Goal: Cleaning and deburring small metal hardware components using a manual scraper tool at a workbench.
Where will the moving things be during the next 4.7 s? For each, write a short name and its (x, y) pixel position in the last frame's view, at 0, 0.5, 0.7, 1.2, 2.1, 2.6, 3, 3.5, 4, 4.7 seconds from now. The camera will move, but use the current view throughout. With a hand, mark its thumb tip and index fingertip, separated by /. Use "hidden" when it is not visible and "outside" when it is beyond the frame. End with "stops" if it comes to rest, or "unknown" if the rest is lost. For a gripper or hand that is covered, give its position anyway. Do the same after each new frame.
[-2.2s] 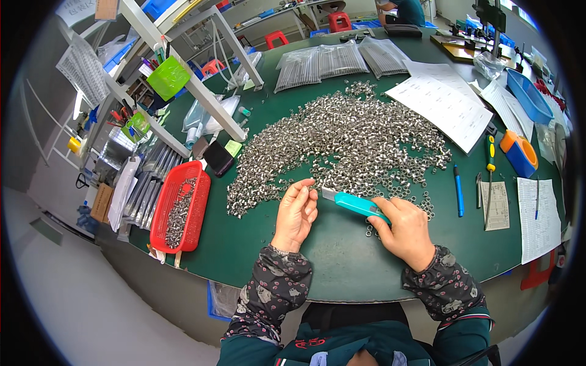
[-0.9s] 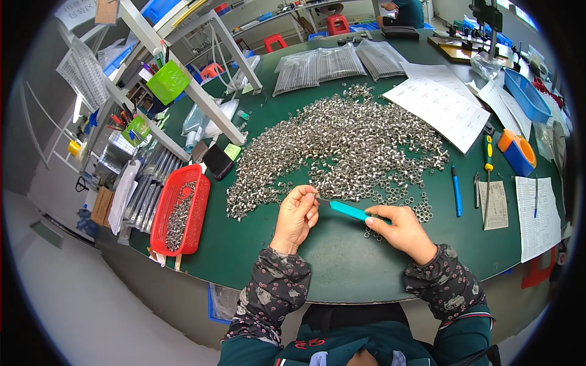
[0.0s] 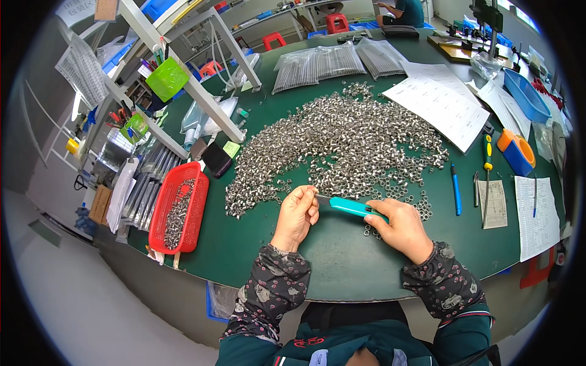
small metal ring: (315, 194) (315, 195) (315, 195) (314, 196) (312, 195) (313, 206) (315, 209) (321, 215) (317, 197) (314, 195)
left hand: (309, 190)/(315, 191) (309, 189)/(315, 192) (308, 190)/(315, 193) (307, 188)/(315, 195) (304, 186)/(313, 199) (310, 191)/(313, 207) (317, 198)/(311, 212) (325, 204)/(312, 216) (308, 190)/(314, 200) (308, 195)/(310, 191)
right hand: (368, 219)/(369, 208) (368, 220)/(371, 208) (368, 220)/(371, 207) (368, 220)/(371, 206) (368, 220)/(370, 208) (367, 224)/(370, 212) (374, 222)/(374, 205) (381, 215)/(378, 196) (380, 213)/(379, 193) unknown

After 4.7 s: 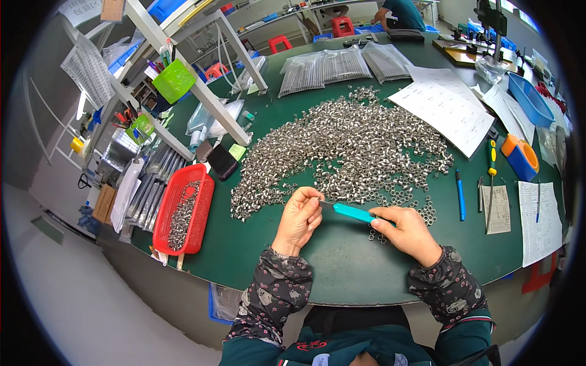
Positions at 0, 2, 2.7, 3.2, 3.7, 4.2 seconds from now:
teal utility knife: hidden (357, 216) (359, 216) (358, 218) (361, 213) (367, 198)
small metal ring: (320, 199) (310, 193) stops
left hand: (314, 199)/(316, 195) (305, 192)/(310, 189) (303, 190)/(310, 186) unknown

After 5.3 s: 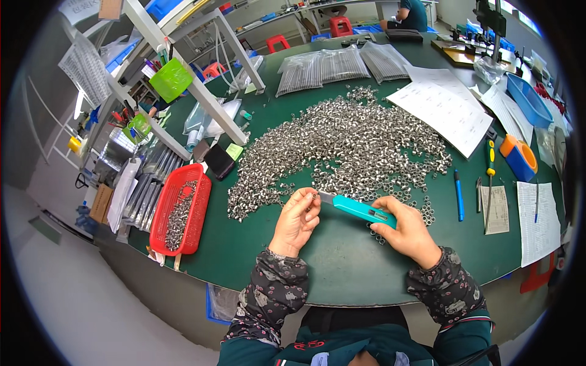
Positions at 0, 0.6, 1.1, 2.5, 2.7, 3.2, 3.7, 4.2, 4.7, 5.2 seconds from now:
teal utility knife: (358, 210) (356, 212) (365, 198) (355, 211) (354, 211) (361, 202) (357, 208) (356, 210) (362, 199) (358, 206)
right hand: (373, 228)/(377, 206) (374, 227)/(372, 210) (380, 216)/(382, 198) (372, 225)/(372, 207) (373, 225)/(373, 207) (381, 218)/(382, 198) (378, 223)/(378, 204) (375, 226)/(375, 207) (380, 216)/(384, 198) (376, 222)/(377, 203)

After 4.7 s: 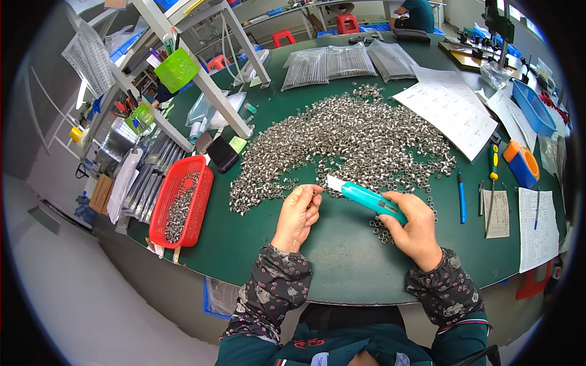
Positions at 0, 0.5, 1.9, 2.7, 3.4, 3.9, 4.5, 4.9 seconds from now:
teal utility knife: (367, 199) (362, 205) (383, 178) (368, 200) (369, 200) (359, 207) (365, 200) (363, 204)
small metal ring: (314, 192) (312, 189) (329, 205) (321, 192) (314, 192) (316, 189) stops
left hand: (308, 187)/(318, 191) (305, 186)/(312, 187) (330, 200)/(329, 195) (315, 192)/(318, 188) stops
right hand: (384, 217)/(388, 199) (379, 222)/(382, 203) (392, 202)/(398, 184) (381, 219)/(383, 202) (381, 219)/(383, 201) (374, 223)/(376, 206) (380, 219)/(383, 200) (379, 222)/(382, 203)

